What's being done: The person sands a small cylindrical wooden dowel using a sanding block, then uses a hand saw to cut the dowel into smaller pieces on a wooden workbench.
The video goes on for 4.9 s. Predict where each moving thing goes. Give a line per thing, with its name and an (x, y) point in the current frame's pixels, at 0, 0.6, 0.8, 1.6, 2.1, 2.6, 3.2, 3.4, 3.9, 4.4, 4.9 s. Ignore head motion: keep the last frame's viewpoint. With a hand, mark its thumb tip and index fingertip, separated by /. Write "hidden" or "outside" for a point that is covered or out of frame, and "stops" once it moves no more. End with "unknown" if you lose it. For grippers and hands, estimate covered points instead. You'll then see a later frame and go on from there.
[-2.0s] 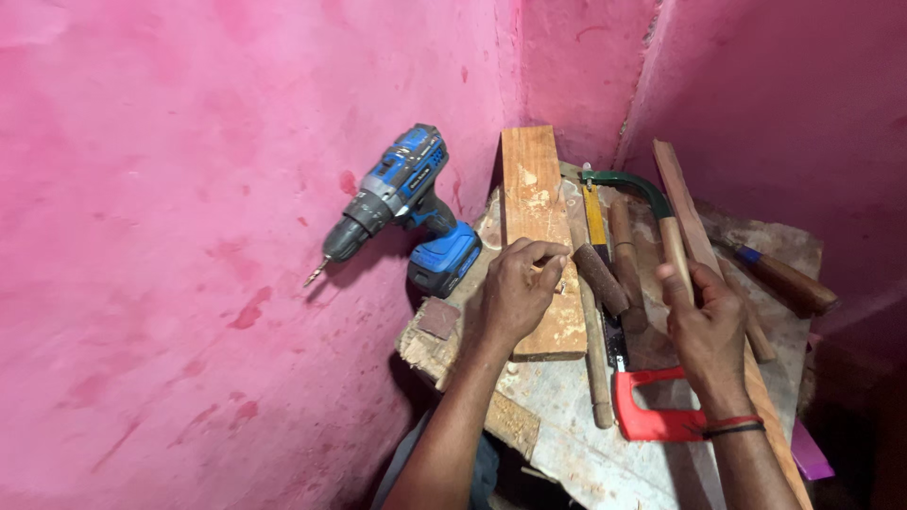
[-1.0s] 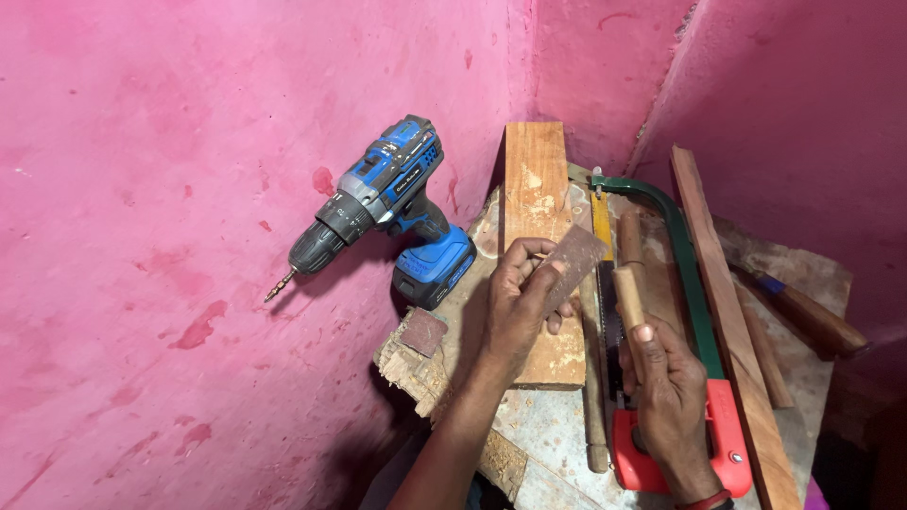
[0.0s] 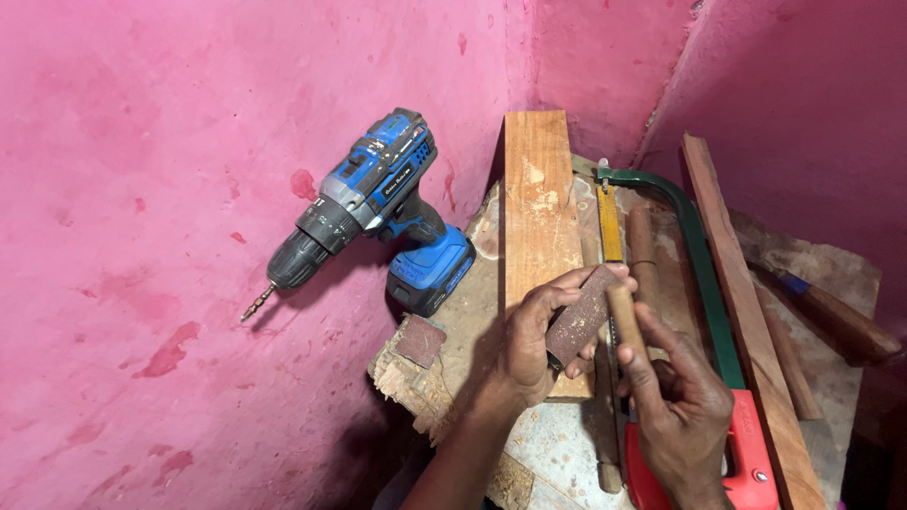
short pale wooden dowel: (633, 344) (615, 363) (634, 348) (633, 347) (613, 361) (607, 362) (608, 361) (627, 353) (632, 347) (629, 356) (607, 363)
left hand: (563, 291)/(617, 270) (526, 260)/(617, 270) (521, 259)/(621, 274) (509, 260)/(616, 274) (507, 262)/(610, 275) (506, 258)/(613, 272) (503, 261)/(609, 276) (507, 259)/(614, 277) (507, 259)/(615, 279) (506, 262)/(613, 280) (500, 260)/(611, 276)
right hand: (629, 354)/(640, 311) (619, 369)/(614, 330) (626, 363)/(629, 324) (621, 365)/(628, 324) (616, 368)/(618, 330) (610, 370)/(616, 330) (617, 360)/(616, 323) (626, 362)/(626, 327) (621, 366)/(626, 328) (620, 363)/(622, 331) (615, 368)/(615, 333)

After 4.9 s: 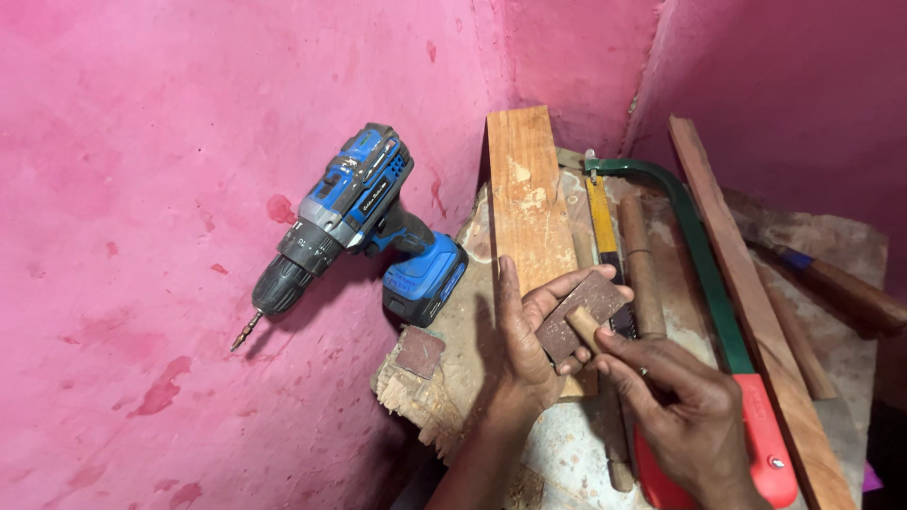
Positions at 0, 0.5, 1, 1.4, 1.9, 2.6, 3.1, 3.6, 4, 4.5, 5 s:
short pale wooden dowel: (608, 356) (623, 348) (636, 333) (616, 352) (617, 348) (624, 343) (612, 351) (618, 348) (626, 340) (615, 356) (625, 345)
right hand: (617, 360)/(614, 324) (621, 359)/(624, 317) (627, 351)/(632, 311) (624, 356)/(621, 317) (630, 360)/(624, 319) (620, 358)/(620, 318) (623, 349)/(620, 310) (615, 357)/(619, 314) (628, 355)/(625, 317) (613, 362)/(616, 318) (629, 352)/(626, 329)

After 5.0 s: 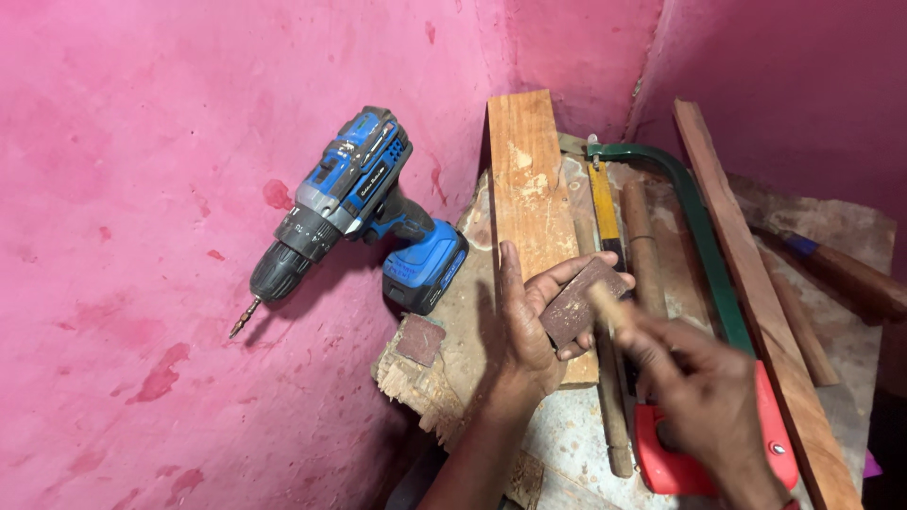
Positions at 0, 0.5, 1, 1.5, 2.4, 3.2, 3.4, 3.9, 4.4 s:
short pale wooden dowel: (628, 333) (642, 316) (638, 312) (651, 317) (652, 318) (660, 311) (677, 303) (630, 310) (598, 321)
brown rectangular sanding block: (582, 302) (579, 298) (579, 294) (589, 305) (601, 323) (597, 310) (603, 300) (605, 336) (623, 292)
left hand: (494, 247)/(610, 254) (498, 244)/(610, 254) (498, 243)/(609, 253) (583, 270)/(605, 240) (614, 276)/(635, 277) (593, 271)/(620, 245) (605, 283)/(605, 230) (616, 280)/(634, 287) (576, 260)/(608, 288)
right hand: (632, 339)/(628, 316) (642, 326)/(639, 304) (643, 316)/(625, 304) (665, 319)/(650, 296) (636, 331)/(658, 299) (647, 324)/(658, 286) (672, 316)/(676, 284) (633, 334)/(640, 298) (644, 322)/(637, 303)

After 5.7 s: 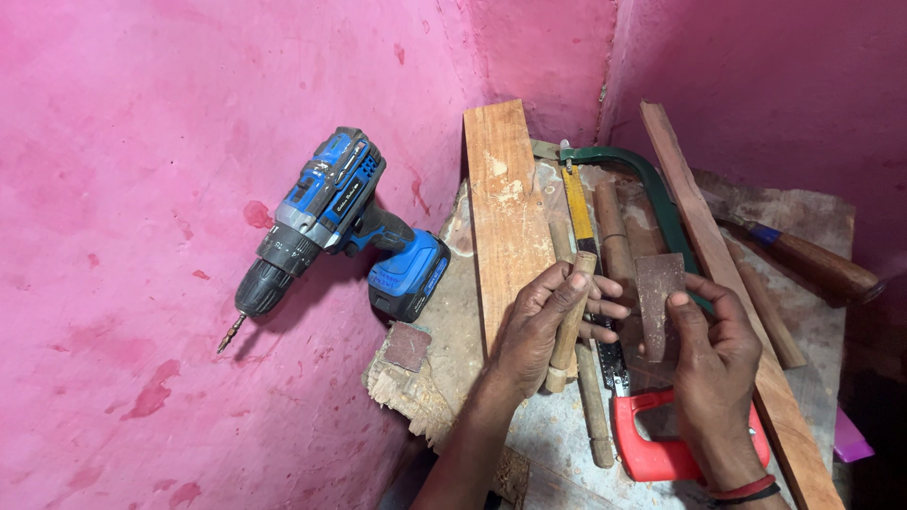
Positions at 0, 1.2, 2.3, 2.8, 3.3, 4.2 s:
short pale wooden dowel: (570, 322) (533, 309) (515, 319) (507, 321) (495, 323) (491, 328)
brown rectangular sanding block: (659, 300) (671, 314) (665, 308) (669, 308) (670, 306) (677, 326)
left hand: (575, 273)/(601, 281) (561, 317)/(566, 286) (560, 330)/(539, 310) (553, 329)/(526, 306) (536, 330)/(518, 308) (541, 341)/(519, 317)
right hand: (680, 298)/(677, 282) (691, 301)/(696, 287) (681, 304)/(685, 289) (684, 314)/(686, 300) (672, 315)/(675, 298) (694, 394)/(696, 373)

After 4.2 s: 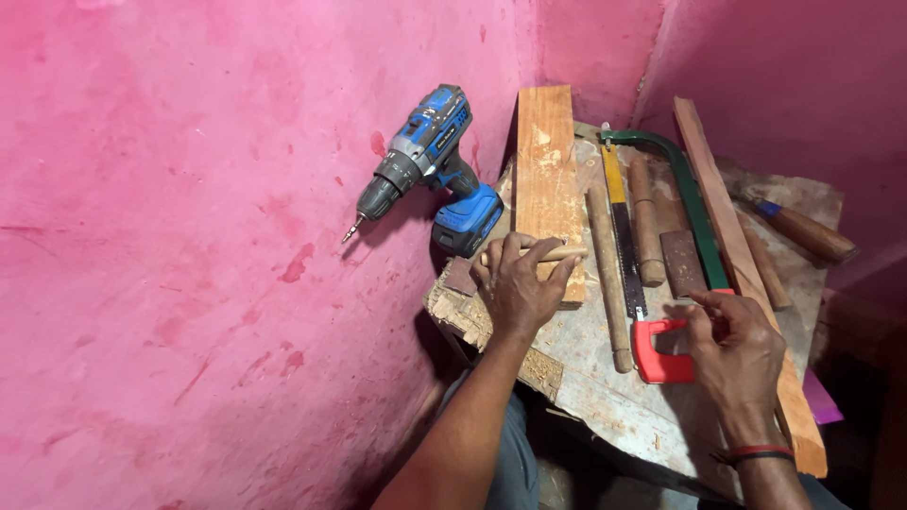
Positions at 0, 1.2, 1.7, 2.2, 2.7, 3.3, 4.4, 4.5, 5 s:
green hacksaw with red handle: (666, 252) (666, 252) (666, 254) (664, 256) (677, 251) (710, 220) (649, 253) (639, 269) (633, 264)
right hand: (695, 306)/(698, 293) (694, 327)/(735, 328) (710, 313)/(751, 313) (698, 310)/(732, 321) (731, 300)/(741, 278) (791, 284)/(777, 256) (692, 390)/(708, 300) (678, 398)/(696, 313) (665, 396)/(685, 310)

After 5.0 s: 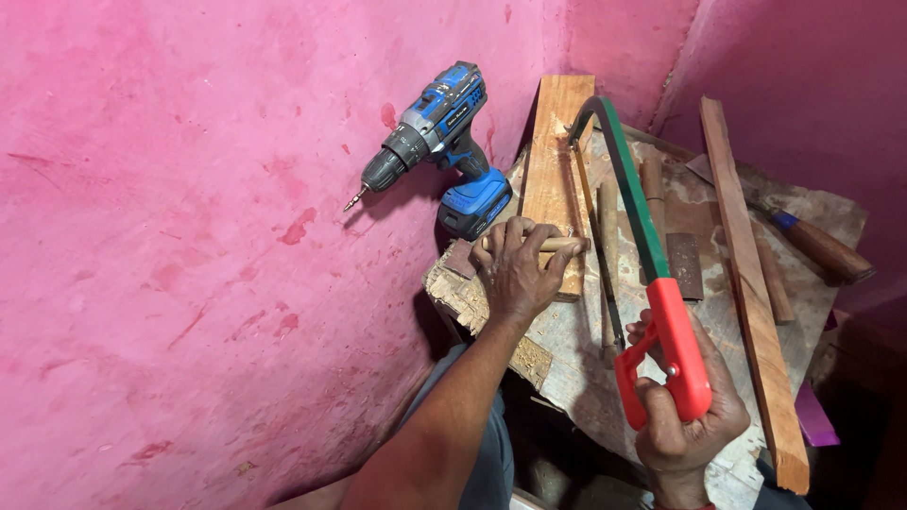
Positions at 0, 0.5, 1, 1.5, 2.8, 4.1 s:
green hacksaw with red handle: (635, 258) (621, 260) (617, 260) (613, 264) stops
left hand: (575, 251)/(556, 241) (569, 247)/(557, 239) (575, 251)/(555, 245) (573, 249)/(551, 247) (595, 243)/(559, 247) (572, 243)/(549, 240)
right hand: (652, 391)/(682, 307) (639, 391)/(671, 308) (634, 392)/(667, 308) (621, 395)/(654, 312) (612, 381)/(644, 311) (607, 388)/(632, 318)

